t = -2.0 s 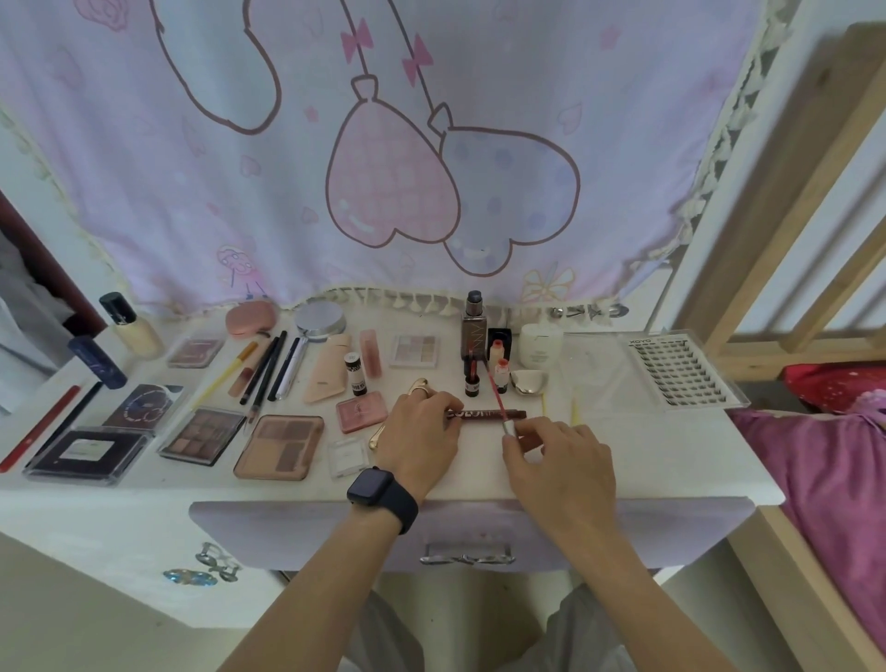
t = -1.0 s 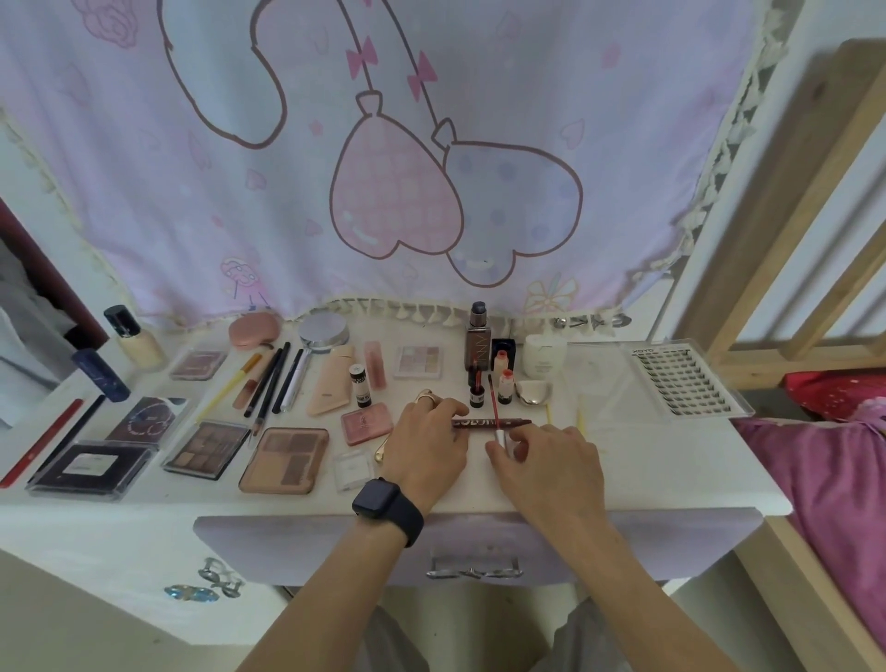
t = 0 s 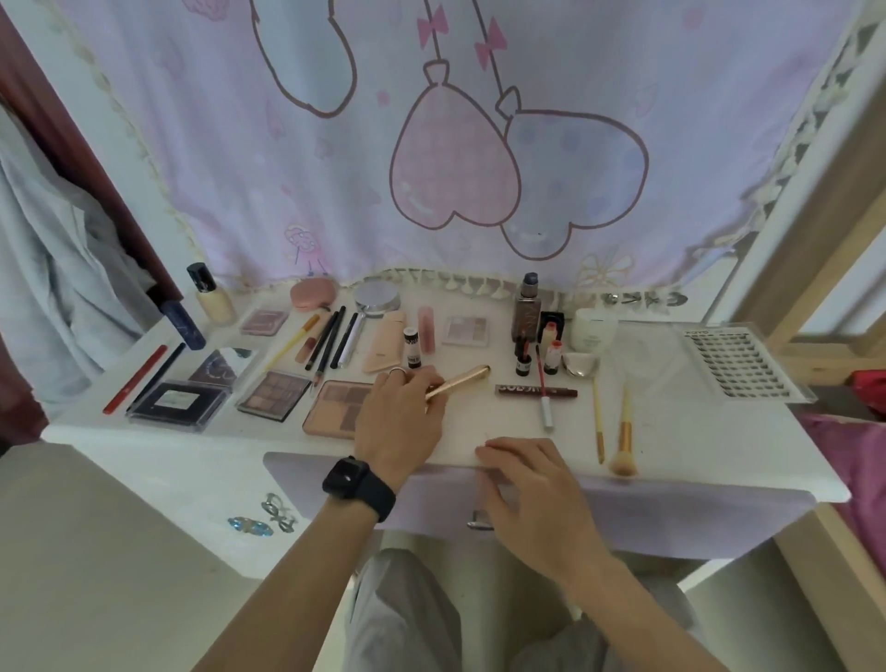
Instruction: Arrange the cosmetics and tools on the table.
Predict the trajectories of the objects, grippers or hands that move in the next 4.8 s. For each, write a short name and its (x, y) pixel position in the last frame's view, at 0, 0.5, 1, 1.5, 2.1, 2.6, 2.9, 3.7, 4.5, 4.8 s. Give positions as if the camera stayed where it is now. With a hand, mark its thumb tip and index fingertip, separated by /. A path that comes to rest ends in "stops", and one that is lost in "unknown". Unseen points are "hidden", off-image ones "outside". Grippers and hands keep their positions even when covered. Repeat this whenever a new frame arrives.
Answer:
gold mascara tube: (467, 378) (536, 416) (544, 441) (565, 437) (573, 437) (575, 454) (576, 452) (569, 447) (578, 432) (588, 433)
mascara wand with gold cap: (429, 394) (487, 411) (512, 432) (520, 428) (518, 428) (519, 441) (522, 438) (509, 437) (493, 424) (501, 426)
left hand: (444, 388)/(442, 374) (484, 408)/(497, 401) (503, 393)/(484, 437) (528, 394)/(535, 423) (542, 424)/(538, 413) (542, 431)/(536, 433) (539, 435)/(532, 444) (513, 409)/(509, 457) (493, 393)/(478, 445) (498, 396)/(480, 446)
right hand: (482, 472)/(478, 447) (561, 388)/(536, 409) (554, 403)/(559, 475) (583, 407)/(580, 455) (586, 417)/(582, 451) (587, 440)/(578, 453) (588, 436)/(578, 452) (578, 437)/(573, 443) (591, 427)/(587, 427) (605, 427)/(598, 426)

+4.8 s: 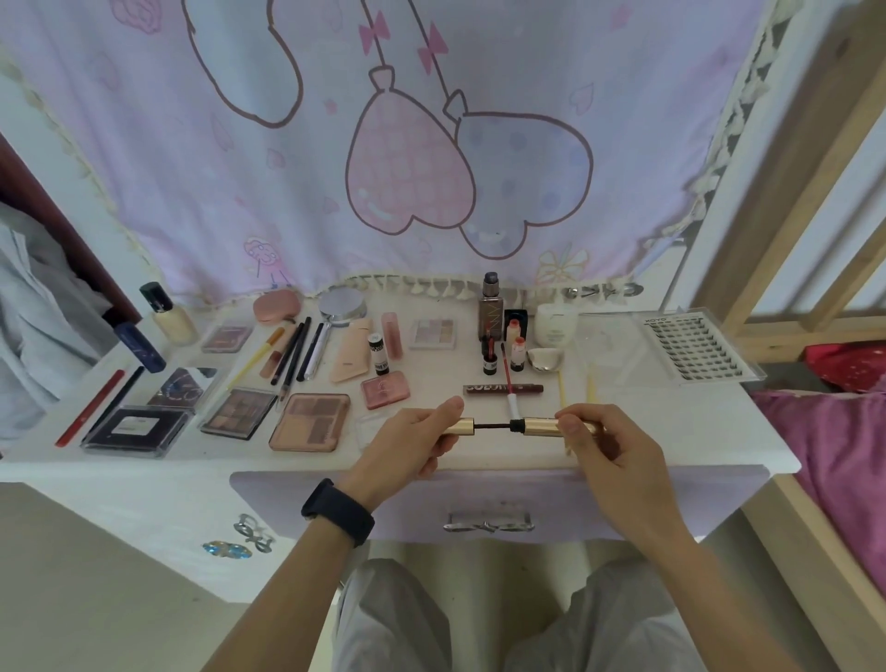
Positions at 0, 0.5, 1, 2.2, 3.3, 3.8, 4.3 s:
gold mascara tube: (552, 427) (558, 424) (563, 427) (586, 387) (540, 390) (547, 389) (537, 397)
mascara wand with gold cap: (467, 427) (467, 423) (469, 423) (432, 362) (452, 406) (435, 395) (438, 388)
left hand: (461, 397)/(446, 448) (462, 395)/(442, 442) (462, 393)/(435, 439) (421, 345)/(437, 382) (447, 409)/(447, 399) (440, 392)/(423, 403) (457, 386)/(425, 392)
right hand: (566, 419)/(559, 419) (571, 417)/(565, 418) (579, 422)/(571, 412) (610, 383)/(581, 389) (546, 405)/(539, 388) (554, 406)/(548, 388) (540, 411)/(536, 393)

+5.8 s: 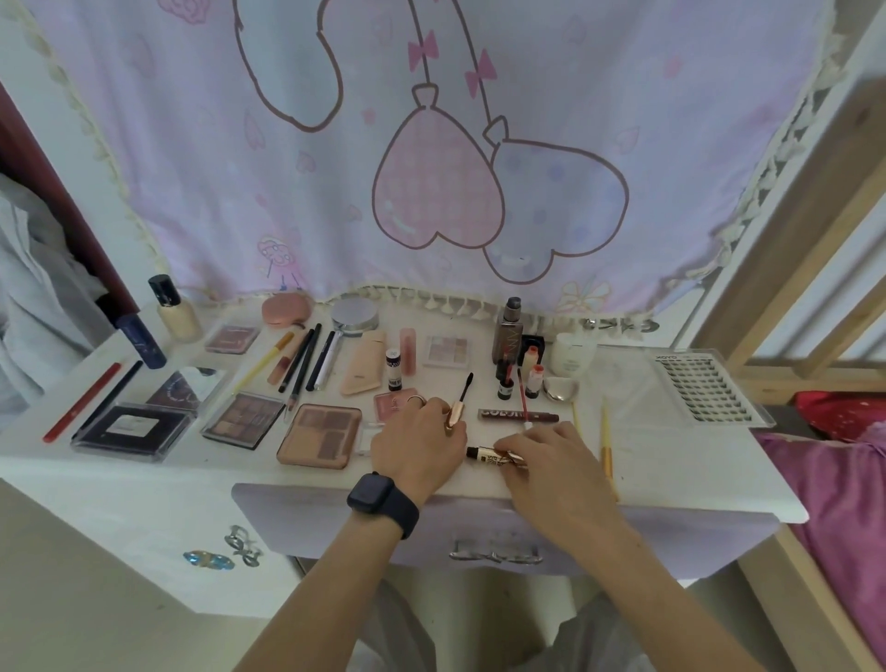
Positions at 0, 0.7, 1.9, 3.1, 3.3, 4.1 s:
gold mascara tube: (498, 456) (511, 460) (515, 471) (476, 420) (450, 381) (443, 384)
red lip gloss applicator with silver cap: (525, 407) (525, 407) (544, 409) (534, 437) (533, 441) (524, 432)
left hand: (459, 412)/(448, 408) (473, 408)/(455, 409) (463, 409)/(444, 397) (488, 422)/(460, 431) (465, 386)/(435, 390) (446, 398)/(429, 369)
right hand: (503, 454)/(492, 437) (519, 476)/(516, 444) (552, 421)/(557, 431) (549, 435)/(544, 423) (554, 434)/(547, 423) (547, 433)/(543, 413)

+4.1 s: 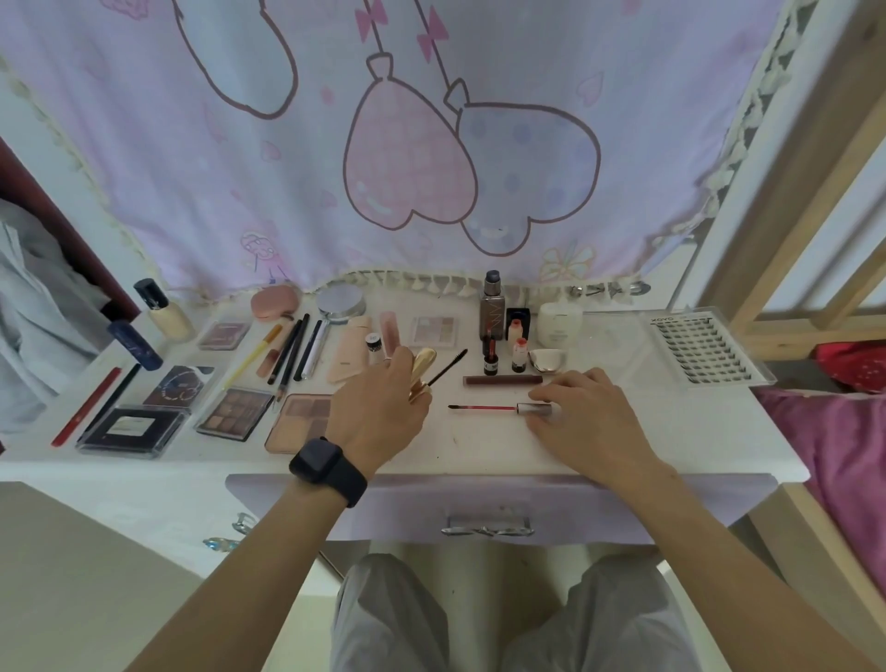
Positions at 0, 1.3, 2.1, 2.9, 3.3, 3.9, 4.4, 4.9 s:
gold mascara tube: (421, 364) (429, 371) (448, 378) (497, 430) (513, 430) (524, 424) (523, 424) (505, 423)
mascara wand with gold cap: (429, 384) (450, 389) (518, 384) (515, 406) stops
left hand: (423, 379)/(405, 351) (448, 394)/(427, 382) (464, 376)/(463, 401) (511, 431)/(494, 411) (512, 438)/(508, 422) (518, 433)/(516, 419) (517, 432)/(513, 412) (421, 414)/(421, 387)
right hand: (530, 407)/(527, 386) (535, 390)/(531, 371) (533, 405)/(529, 391) (535, 406)/(524, 391) (541, 406)/(537, 392) (547, 402)/(540, 386) (558, 403)/(550, 376) (521, 416)/(511, 390)

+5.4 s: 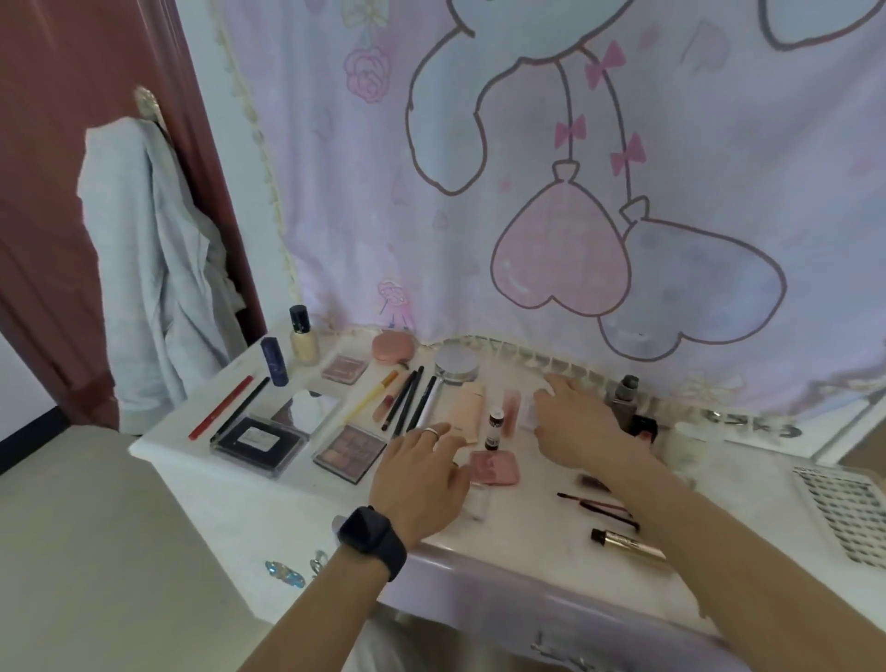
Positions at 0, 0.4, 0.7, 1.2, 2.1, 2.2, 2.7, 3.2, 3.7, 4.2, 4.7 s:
small white eyeshadow palette with clear lid: (532, 416) (534, 422) (535, 427) (557, 439) (563, 547) (563, 553) (547, 554) (533, 526) (557, 505) (553, 462) (570, 432)
left hand: (467, 458)/(466, 428) (460, 443)/(465, 427) (460, 442)/(464, 428) (534, 441)/(528, 414) (566, 549)/(562, 514) (566, 549)/(560, 513) (554, 526)/(569, 538) (537, 496)/(559, 512) (567, 513)/(545, 476) (580, 493)/(543, 435) (588, 444)/(558, 419)
right hand: (543, 424)/(540, 395) (536, 436)/(535, 401) (531, 432)/(539, 402) (565, 460)/(562, 425) (590, 580)/(572, 530) (594, 573)/(570, 528) (622, 558)/(605, 533) (595, 538)/(579, 508) (627, 438)/(615, 441) (608, 414)/(593, 404) (594, 374)/(582, 374)

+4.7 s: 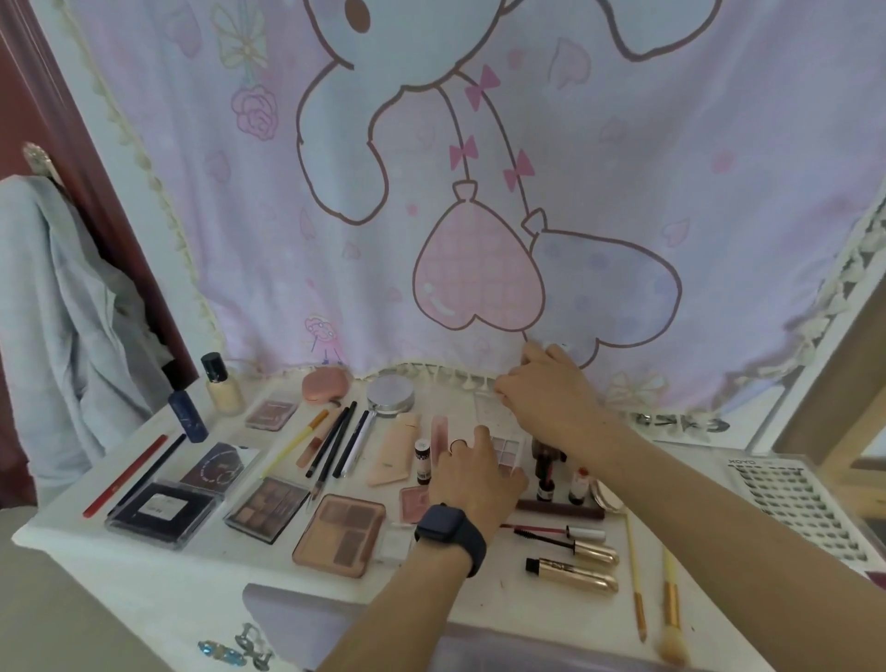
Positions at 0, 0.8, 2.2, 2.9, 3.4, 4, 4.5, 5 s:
frosted pink lip tint tube: (439, 436) (439, 436) (445, 431) (510, 594) (506, 584) (511, 607) (517, 614) (483, 590)
left hand: (517, 464)/(487, 441) (526, 466)/(487, 449) (443, 415)/(447, 413) (496, 574)/(494, 546) (505, 619)/(517, 572) (508, 626)/(496, 615) (490, 584)/(476, 661) (456, 561)/(453, 636)
right hand: (517, 390)/(507, 392) (533, 382)/(518, 386) (467, 663)/(470, 591) (533, 627)/(529, 603) (569, 611)/(558, 608) (539, 594)/(527, 618) (555, 582)/(540, 610) (496, 578)/(492, 596)

